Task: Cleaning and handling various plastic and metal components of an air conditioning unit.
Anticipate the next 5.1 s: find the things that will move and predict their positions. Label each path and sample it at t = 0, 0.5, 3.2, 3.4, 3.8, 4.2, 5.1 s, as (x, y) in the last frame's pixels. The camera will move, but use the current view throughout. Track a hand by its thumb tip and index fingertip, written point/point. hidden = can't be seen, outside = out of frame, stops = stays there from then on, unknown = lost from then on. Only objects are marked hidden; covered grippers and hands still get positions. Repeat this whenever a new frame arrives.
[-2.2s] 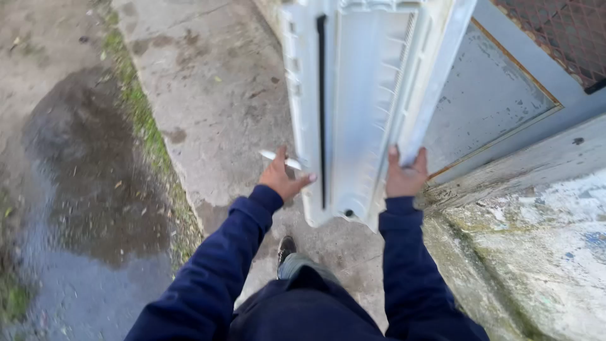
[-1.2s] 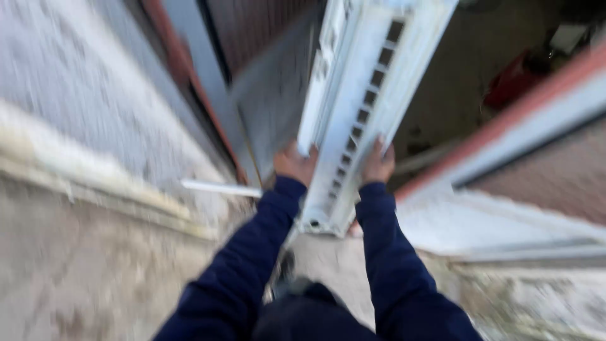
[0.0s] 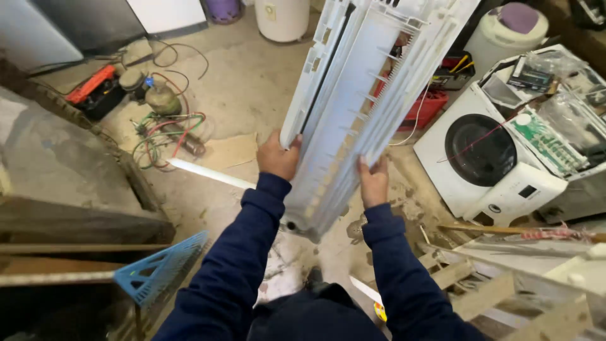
long white plastic air conditioner housing: (360, 99) (292, 14) hidden hidden outside outside outside
left hand: (301, 135)/(289, 136) outside unknown
right hand: (363, 161)/(375, 150) (339, 68)/(344, 77) outside outside outside outside outside

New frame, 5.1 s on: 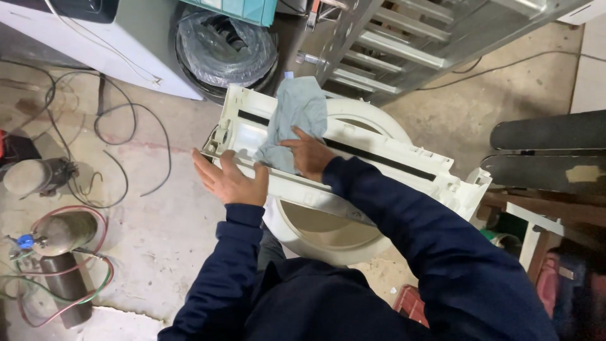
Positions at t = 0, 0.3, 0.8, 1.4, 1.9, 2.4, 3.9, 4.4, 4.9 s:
long white plastic air conditioner housing: (336, 170) (327, 169) (328, 185) (328, 183) (328, 178) (328, 173) (339, 171) (343, 171) (350, 184)
light blue cleaning rag: (295, 118) (360, 151) (240, 104) (293, 125) (309, 136) (309, 78) (397, 238) (337, 243) (251, 223)
left hand: (256, 166)/(232, 151) (249, 161)/(228, 151) (239, 167)/(215, 152) (247, 164)/(224, 148) (248, 164)/(224, 148) (249, 164)/(226, 149) (246, 179)/(226, 160) (250, 200)/(245, 164) (250, 203)/(247, 162)
right hand: (308, 169)/(310, 168) (379, 184)/(379, 186) (245, 150)/(241, 151) (290, 165)/(288, 163) (333, 172)/(325, 169) (283, 103)/(273, 86) (396, 248)/(416, 231) (358, 239)/(368, 239) (208, 193)/(218, 187)

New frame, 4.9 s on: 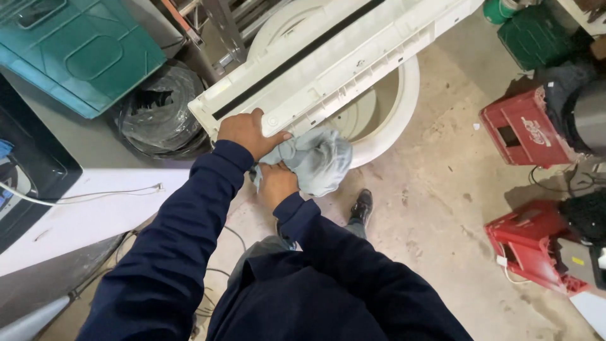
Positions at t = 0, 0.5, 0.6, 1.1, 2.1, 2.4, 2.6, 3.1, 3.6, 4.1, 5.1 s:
long white plastic air conditioner housing: (341, 59) (324, 63) (325, 70) (344, 50) (343, 44) (338, 38) (343, 34) (351, 31) (353, 29) (348, 32) (357, 31)
light blue cleaning rag: (312, 161) (320, 152) (309, 161) (397, 64) (452, 46) outside (461, 13) (459, 37) (447, 16) (448, 31) (454, 44)
left hand: (290, 136)/(256, 120) (288, 136)/(255, 116) (289, 137)/(257, 116) (290, 141)/(261, 120) (296, 124)/(264, 92) (367, 63)/(341, 38) (361, 66)/(340, 43) (364, 64)/(343, 40) (363, 65)/(340, 41) (362, 65)/(338, 41) (366, 66)/(343, 43)
right hand: (263, 177)/(263, 165) (290, 146)/(301, 133) (275, 171)/(279, 158) (409, 54)/(432, 46) (480, 26)/(496, 20) outside (426, 22)/outside (429, 48)/(430, 42) (441, 26)/outside (426, 43)/(432, 28) (429, 38)/(425, 26)

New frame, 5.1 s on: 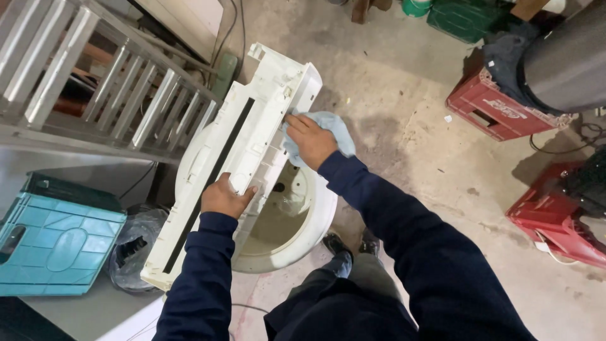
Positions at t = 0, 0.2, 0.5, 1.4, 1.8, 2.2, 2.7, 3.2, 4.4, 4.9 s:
long white plastic air conditioner housing: (234, 166) (228, 167) (224, 175) (207, 182) (213, 185) (208, 191) (205, 200) (202, 196) (195, 205) (197, 223)
light blue cleaning rag: (327, 133) (323, 124) (329, 150) (265, 49) (277, 32) (256, 45) (251, 41) (264, 49) (181, 181) (197, 169)
right hand: (302, 138)/(293, 130) (290, 141)/(279, 126) (343, 144)/(343, 128) (291, 57)/(270, 56) (285, 75)/(268, 77) (278, 87)/(272, 87) (256, 71)/(249, 65) (292, 90)/(277, 97) (207, 166)/(194, 162) (212, 155)/(199, 150)

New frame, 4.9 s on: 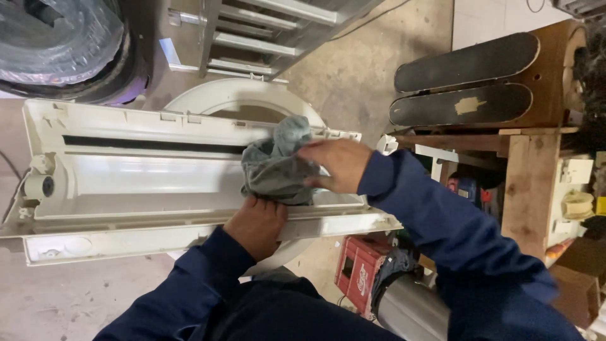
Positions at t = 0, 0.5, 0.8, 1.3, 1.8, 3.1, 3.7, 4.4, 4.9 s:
long white plastic air conditioner housing: (204, 180) (201, 185) (191, 181) (194, 182) (194, 177) (203, 178) (214, 180) (209, 178) (205, 176)
light blue cleaning rag: (279, 163) (317, 163) (300, 158) (302, 167) (313, 168) (333, 155) (278, 145) (309, 166) (377, 134)
left hand: (277, 238)/(278, 209) (274, 231)/(272, 213) (273, 230)/(270, 212) (272, 228)/(273, 215) (273, 226)/(272, 212) (286, 246)/(272, 214) stops
right hand: (311, 184)/(303, 156) (351, 177)/(349, 162) (317, 192)/(323, 174) (318, 187)/(320, 185) (337, 184)/(337, 179) (381, 155)/(373, 141) (246, 179)/(249, 176) (287, 188)/(277, 185) (411, 99)/(397, 88)

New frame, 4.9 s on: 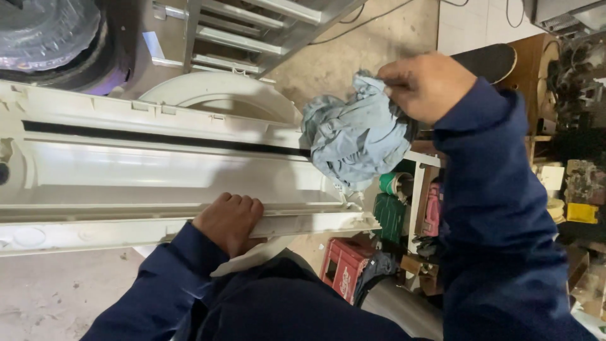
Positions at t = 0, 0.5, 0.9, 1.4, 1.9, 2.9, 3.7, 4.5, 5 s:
long white plastic air conditioner housing: (180, 170) (181, 171) (169, 168) (167, 166) (168, 165) (173, 166) (167, 168) stops
light blue cleaning rag: (355, 133) (298, 153) (312, 149) (304, 135) (311, 139) (315, 124) (304, 131) (305, 128) (344, 136)
left hand: (261, 243)/(252, 210) (261, 238)/(255, 207) (260, 242)/(251, 206) (260, 240)/(251, 207) (260, 240)/(251, 205) (259, 240)/(253, 203) (258, 234)/(253, 201) (255, 226)/(252, 203) (248, 232)/(231, 183)
right hand: (388, 98)/(375, 88) (290, 193)/(291, 192) (329, 189)/(332, 189) (300, 183)/(295, 180) (332, 184)/(331, 183) (354, 154)/(356, 138) (327, 165)/(330, 148) (329, 165)/(329, 144) (384, 176)/(390, 160)

